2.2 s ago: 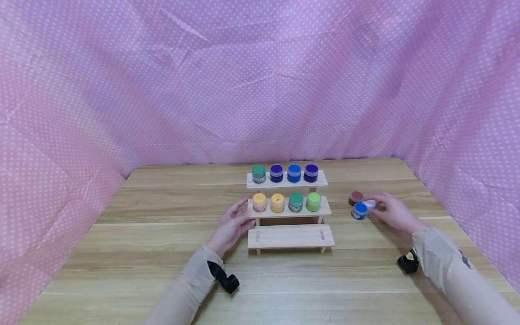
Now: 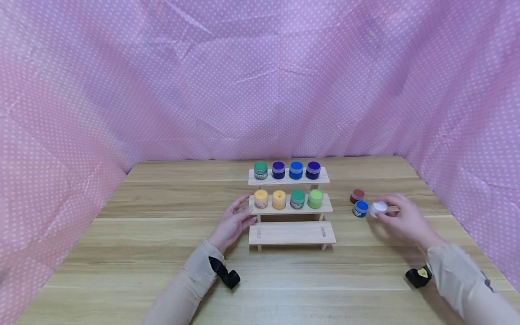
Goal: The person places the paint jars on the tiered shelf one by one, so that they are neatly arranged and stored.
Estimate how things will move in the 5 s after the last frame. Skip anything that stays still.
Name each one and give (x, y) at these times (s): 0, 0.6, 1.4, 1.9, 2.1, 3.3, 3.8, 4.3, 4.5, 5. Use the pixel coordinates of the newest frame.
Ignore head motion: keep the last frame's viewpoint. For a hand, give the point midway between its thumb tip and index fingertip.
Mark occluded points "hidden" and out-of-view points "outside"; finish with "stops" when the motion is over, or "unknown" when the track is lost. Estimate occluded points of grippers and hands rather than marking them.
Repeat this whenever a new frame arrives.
white paint jar: (379, 209) (361, 212) (324, 220) (293, 222) (279, 225) (262, 231) stops
right hand: (377, 210) (358, 215) (320, 221) (287, 226) (272, 229) (256, 234) (257, 235) (260, 235) (268, 235) (295, 231)

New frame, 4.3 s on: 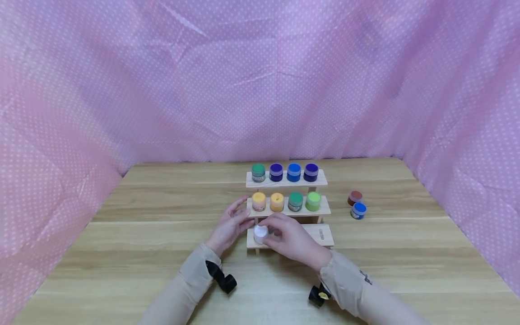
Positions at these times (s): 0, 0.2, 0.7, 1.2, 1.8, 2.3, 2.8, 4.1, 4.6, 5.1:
blue paint jar: (358, 210) (358, 210) (358, 210) (358, 210) (358, 210) (358, 210) (358, 211) (358, 214) (355, 217) (350, 223)
right hand: (258, 238) (266, 238) (293, 234) (320, 226) (344, 215) (355, 207) (357, 203) (353, 215) (353, 219) (346, 224)

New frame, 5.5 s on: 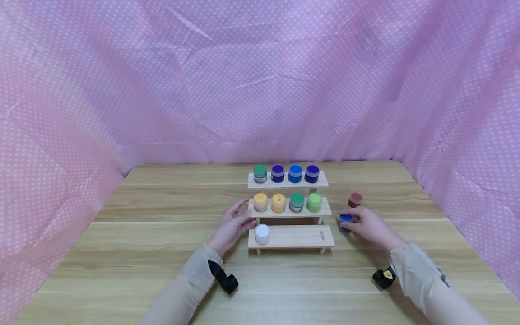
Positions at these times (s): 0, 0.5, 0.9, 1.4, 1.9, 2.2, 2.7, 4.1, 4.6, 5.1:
blue paint jar: (345, 221) (345, 213) (339, 213) (325, 217) (305, 222) (294, 223) (282, 229) stops
right hand: (340, 220) (341, 211) (337, 211) (321, 217) (301, 222) (289, 224) (275, 230) (276, 234) (276, 234) (285, 231)

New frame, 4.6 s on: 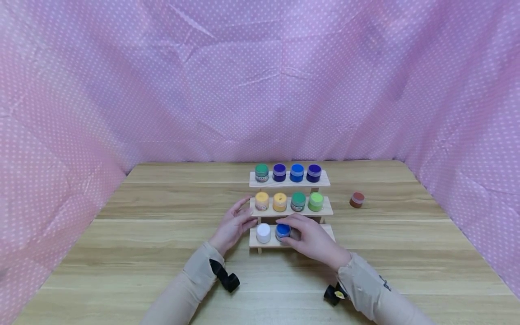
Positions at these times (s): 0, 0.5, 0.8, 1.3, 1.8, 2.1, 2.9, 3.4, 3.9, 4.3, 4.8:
right hand: (277, 233) (286, 230) (295, 229) (310, 230) (326, 228) (337, 226) (353, 209) (356, 200) stops

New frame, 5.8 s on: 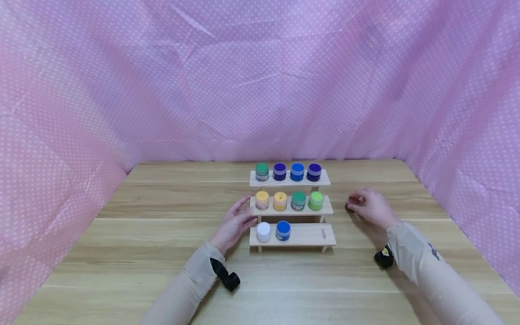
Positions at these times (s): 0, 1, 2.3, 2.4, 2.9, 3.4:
brown paint jar: (352, 204) (351, 203) (327, 215) (320, 221) (301, 231) (302, 231)
right hand: (351, 203) (349, 204) (323, 218) (316, 223) (297, 235) (297, 235)

